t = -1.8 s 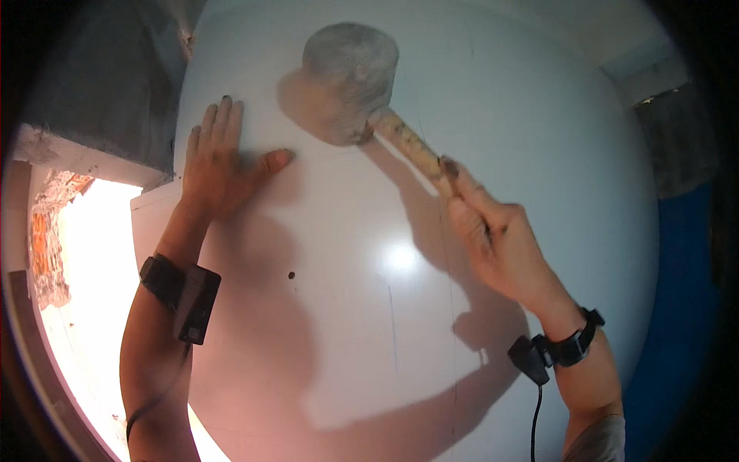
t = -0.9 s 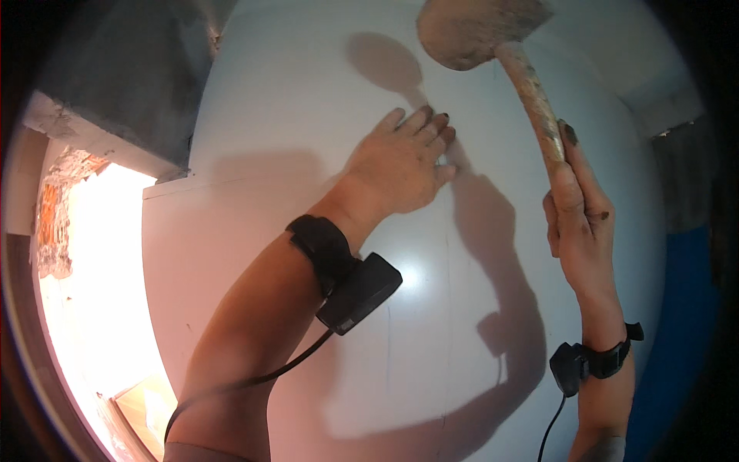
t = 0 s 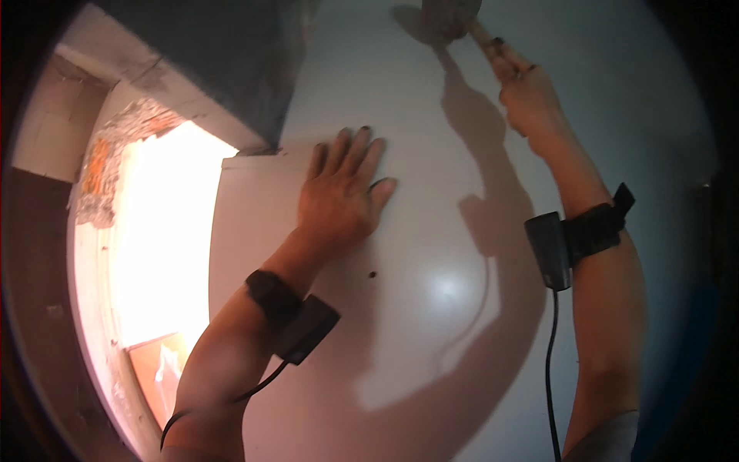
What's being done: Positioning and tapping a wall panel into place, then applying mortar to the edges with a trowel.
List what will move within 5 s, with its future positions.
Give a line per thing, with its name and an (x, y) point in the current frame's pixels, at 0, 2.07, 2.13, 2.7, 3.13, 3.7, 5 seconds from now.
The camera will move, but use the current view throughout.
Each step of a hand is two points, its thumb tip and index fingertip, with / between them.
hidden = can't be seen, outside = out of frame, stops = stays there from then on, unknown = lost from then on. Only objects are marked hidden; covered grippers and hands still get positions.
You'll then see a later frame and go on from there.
rubber mallet with wooden handle: (471, 25) (373, 32) (378, 27) (409, 24) (442, 43) (483, 104) (502, 142)
left hand: (384, 184)/(376, 142) (320, 197)/(297, 160) (318, 196)/(297, 160) (319, 197)/(294, 161) (353, 197)/(340, 156) (374, 207)/(361, 160) (366, 199)/(357, 160)
right hand: (493, 58)/(495, 43) (401, 59)/(393, 48) (406, 55)/(402, 40) (439, 45)/(438, 36) (494, 83)/(492, 71) (546, 175)/(542, 151) (557, 216)/(551, 189)

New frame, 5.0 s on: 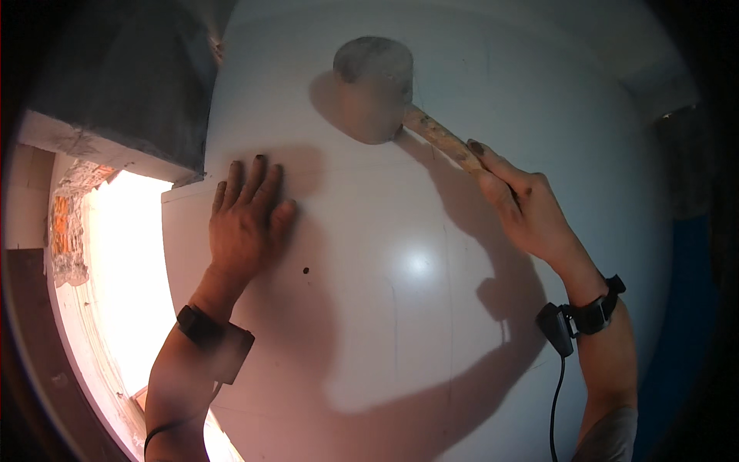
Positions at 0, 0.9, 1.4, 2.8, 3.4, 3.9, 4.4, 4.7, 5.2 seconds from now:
rubber mallet with wooden handle: (410, 115) (463, 12) (451, 16) (273, 35) (270, 66) (286, 84) (370, 105) (449, 178) (547, 279)
left hand: (290, 202)/(275, 167) (418, 169)/(408, 129) (339, 149)/(322, 114) (303, 193)/(281, 156) (289, 206)/(272, 168) (195, 214)/(173, 196) (177, 196)/(173, 181) (179, 206)/(173, 192) (200, 212)/(201, 198)
right hand: (482, 177)/(476, 151) (503, 69)/(506, 56) (464, 42)/(460, 32) (318, 51)/(326, 38) (322, 84)/(329, 71) (343, 108)/(352, 87) (436, 192)/(443, 163) (478, 284)/(486, 260) (432, 351)/(452, 332)

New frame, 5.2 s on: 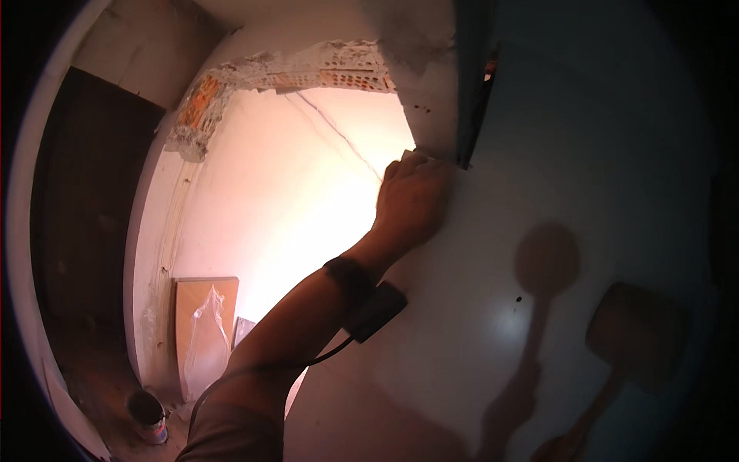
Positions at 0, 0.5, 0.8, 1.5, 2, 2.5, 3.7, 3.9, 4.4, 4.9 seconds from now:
rubber mallet with wooden handle: (621, 372) outside outside outside hidden hidden hidden hidden hidden hidden
left hand: (431, 192)/(436, 181) outside unknown
right hand: (528, 391)/(541, 385) outside outside unknown

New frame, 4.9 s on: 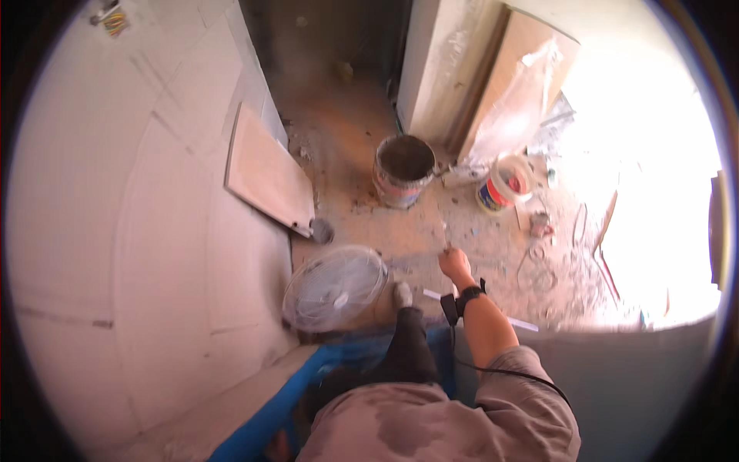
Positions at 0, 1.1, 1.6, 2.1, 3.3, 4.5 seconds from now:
metal mortar trowel: (447, 237) (446, 187) (424, 163) (432, 199) (479, 436) outside
left hand: (280, 430)/(268, 420) (283, 447)/(283, 448) (279, 435)/(283, 435) (294, 424)/(289, 428) (270, 405)/(277, 405) (243, 402)/(236, 391)
right hand: (439, 257)/(442, 254) (459, 208)/(460, 200) (423, 174)/(424, 182) (436, 208)/(435, 216) outside outside

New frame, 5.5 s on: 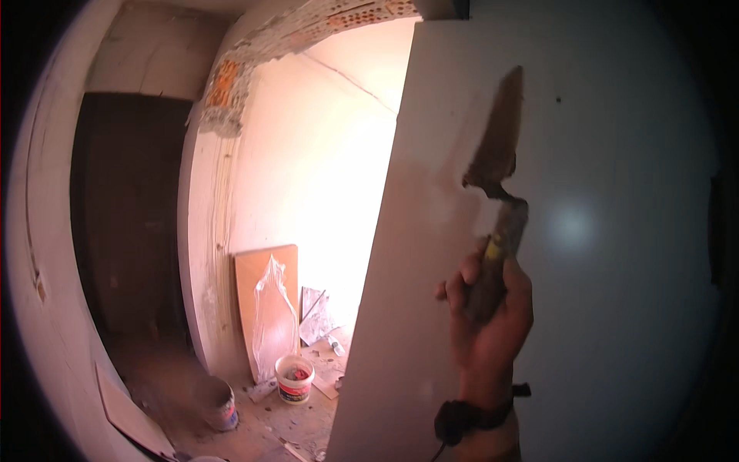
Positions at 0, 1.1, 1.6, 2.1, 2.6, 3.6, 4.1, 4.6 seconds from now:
metal mortar trowel: (494, 173) (514, 5) (464, 23) (464, 10) outside (473, 4) outside (446, 9)
left hand: outside (150, 439)/(133, 437) (148, 441)/(131, 439) (152, 441)/(135, 439) (155, 445)/(139, 443) (162, 460)/(147, 458) stops
right hand: (516, 264)/(484, 251) (526, 33)/(517, 43) (489, 50)/(476, 56) (489, 33)/(476, 38) (487, 6)/(477, 17) (488, 12)/(483, 21) outside (478, 31)/(465, 39)

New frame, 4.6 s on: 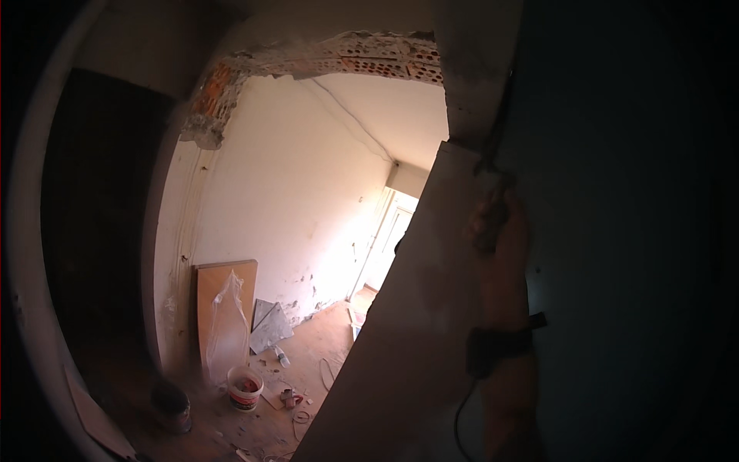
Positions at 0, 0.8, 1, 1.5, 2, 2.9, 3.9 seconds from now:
metal mortar trowel: (491, 150) (575, 184) (564, 199) (493, 148) (518, 157) (318, 412) outside
right hand: (510, 189)/(495, 195) (589, 236)/(575, 241) (583, 251)/(586, 238) (536, 196)/(529, 176) (558, 211)/(560, 192) (349, 435)/(350, 441) outside

